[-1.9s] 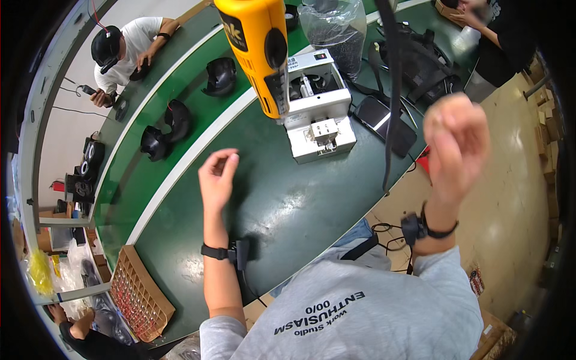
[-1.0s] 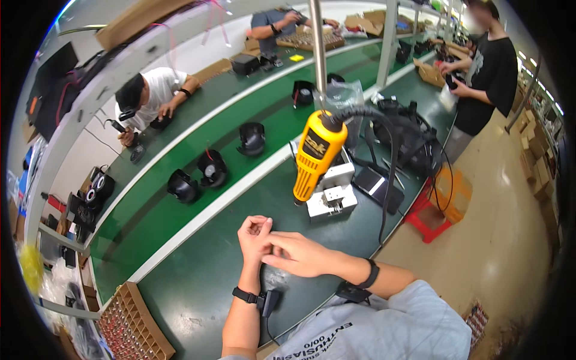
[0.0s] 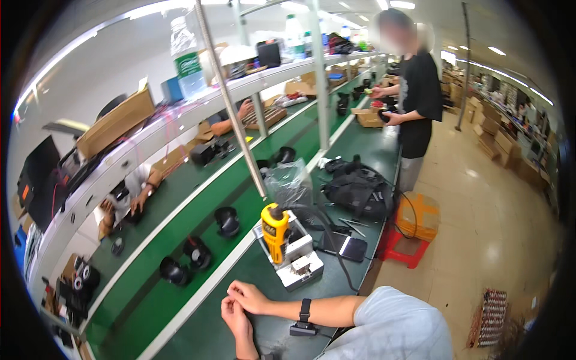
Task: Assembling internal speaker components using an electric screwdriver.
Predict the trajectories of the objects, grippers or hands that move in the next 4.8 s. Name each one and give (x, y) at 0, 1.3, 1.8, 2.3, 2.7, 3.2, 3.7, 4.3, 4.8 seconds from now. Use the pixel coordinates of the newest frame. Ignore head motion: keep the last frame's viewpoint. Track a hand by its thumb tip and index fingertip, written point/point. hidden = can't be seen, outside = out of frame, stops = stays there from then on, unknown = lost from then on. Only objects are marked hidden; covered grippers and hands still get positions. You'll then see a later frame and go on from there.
left hand: (238, 298)/(237, 296) (228, 314)/(228, 324) (198, 350)/(206, 351) (175, 354)/outside (180, 356)/outside (178, 358)/outside (210, 295)/(219, 303) (214, 292)/(227, 294) (215, 297)/(219, 303)
right hand: (229, 290)/(231, 290) (231, 291)/(230, 290) (229, 296)/(227, 295) (230, 285)/(230, 287) (222, 294)/(228, 294) (217, 292)/(229, 302) (220, 291)/(229, 298) (217, 287)/(221, 295) (214, 300)/(216, 301)

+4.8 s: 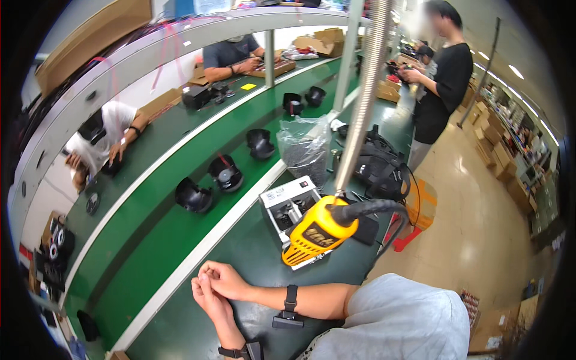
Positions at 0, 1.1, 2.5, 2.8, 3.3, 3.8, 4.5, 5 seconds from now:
left hand: (202, 274)/(206, 282) (215, 259)/(216, 270) (205, 271)/(205, 282) (203, 272)/(205, 283) (204, 273)/(205, 284) (212, 273)/(209, 276) (222, 260)/(217, 270) (212, 272)/(207, 284)
right hand: (201, 277)/(202, 278) (214, 264)/(214, 264) (204, 277)/(202, 276) (202, 278)/(200, 275) (204, 280)/(201, 277) (207, 280)/(204, 275) (215, 267)/(214, 265) (208, 279)/(205, 277)

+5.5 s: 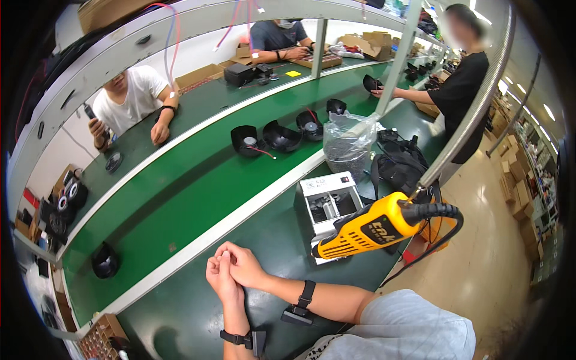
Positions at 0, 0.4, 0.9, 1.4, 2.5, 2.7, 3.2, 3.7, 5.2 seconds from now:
black plastic speaker housing: (121, 349) hidden hidden hidden hidden hidden hidden hidden (137, 309)
left hand: (221, 254)/(221, 264) (219, 254)/(218, 264) (216, 254)/(220, 259) (222, 256)/(220, 261) (219, 256)/(219, 262) (217, 256)/(217, 263) (214, 257)/(216, 260) (213, 257)/(214, 256) (148, 324)/(132, 319)
right hand: (222, 258)/(219, 256) (218, 256)/(216, 259) (215, 260)/(214, 258) (216, 260)/(214, 259) (214, 261)/(214, 261) (215, 261)/(213, 261) (214, 262)/(213, 261) (213, 261)/(214, 258) (245, 285)/(244, 278)

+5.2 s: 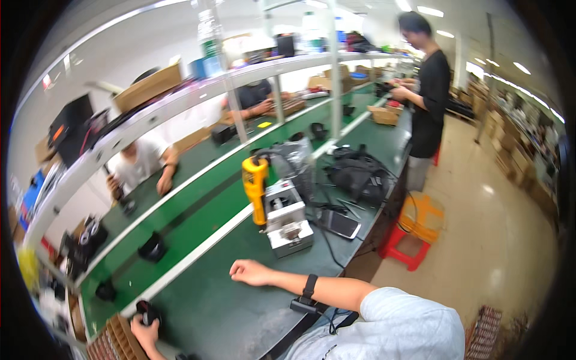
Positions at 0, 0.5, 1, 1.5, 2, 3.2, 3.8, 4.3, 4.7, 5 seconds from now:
yellow electric screwdriver: (256, 187) (256, 187) (256, 187) (256, 187) (256, 187) (256, 187) (256, 187) (256, 187) (256, 187) (256, 203)
black plastic speaker housing: (148, 315) (220, 264) (250, 261) (250, 264) (249, 262) (254, 264) (257, 266) (258, 267) (260, 264) (255, 265)
round silver speaker driver with red wire: hidden (221, 267) (250, 256) (252, 261) (252, 259) (253, 263) stops
left hand: (155, 322)/(141, 317) (227, 275)/(211, 259) (266, 275)/(237, 243) (261, 279)/(235, 249) (257, 274)/(235, 249) (256, 282)/(249, 262) (257, 281)/(252, 263) stops
right hand: (232, 278)/(232, 274) (231, 270)/(229, 263) (254, 257)/(255, 250) (255, 266)/(255, 254) (254, 264)/(253, 252) (281, 246)/(272, 242) (261, 267)/(259, 256) (262, 268)/(259, 257) (299, 225)/(293, 221) (271, 192)/(260, 184)

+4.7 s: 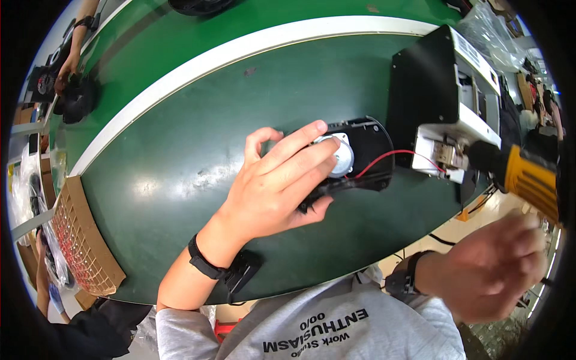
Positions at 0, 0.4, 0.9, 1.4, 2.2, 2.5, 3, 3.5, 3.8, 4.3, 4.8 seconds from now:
yellow electric screwdriver: (524, 178) (551, 173) (552, 234) (550, 222) (465, 274) (459, 263) (458, 266) (461, 267) (462, 264) (462, 262) (466, 261)
black plastic speaker housing: (342, 162) (327, 155) (351, 202) (362, 202) (375, 208) stops
round silver speaker driver with red wire: (336, 155) (328, 151) (349, 198) (360, 198) (373, 204) stops
left hand: (319, 194)/(333, 163) (310, 188)/(331, 163) (322, 230)/(352, 216) (332, 231)/(363, 216) (355, 230)/(358, 226) (357, 233)/(358, 228) (357, 236)/(362, 226) stops
right hand: (508, 274)/(512, 254) (555, 170)/(548, 104) unknown

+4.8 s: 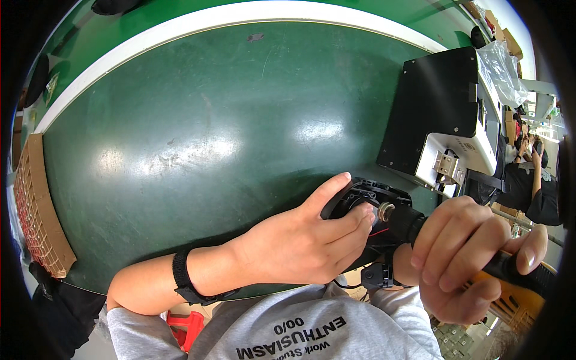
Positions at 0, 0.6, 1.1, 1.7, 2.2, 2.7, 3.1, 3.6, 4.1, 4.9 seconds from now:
yellow electric screwdriver: (493, 274) (491, 270) (492, 271) (494, 268) (497, 265) (501, 268) (532, 251) (532, 256) (480, 324) (461, 352)
black plastic speaker housing: (369, 213) (365, 211) (365, 211) (364, 212) (362, 208) (357, 203) (355, 205) (346, 208) (348, 211) (350, 215)
round silver speaker driver with red wire: (364, 209) (362, 207) (362, 207) (361, 207) (356, 202) (356, 196) (353, 201) (345, 205) (348, 210) (349, 213)
left hand: (344, 241)/(352, 231) (343, 240)/(354, 228) (343, 240)/(352, 230) (343, 239)/(351, 231) (337, 246)/(353, 225) (337, 240)/(355, 225) (316, 234)/(353, 220) (309, 238)/(347, 224) (314, 244)/(347, 231) (316, 242)/(346, 236)
right hand: (485, 310)/(528, 254) (494, 297)/(531, 247) (493, 305)/(531, 249) (489, 290)/(527, 237) (467, 281)/(505, 235) (444, 264)/(498, 222) (537, 235)/(554, 209) (535, 234)/(551, 205) (467, 357)/(509, 330) outside/(485, 331)

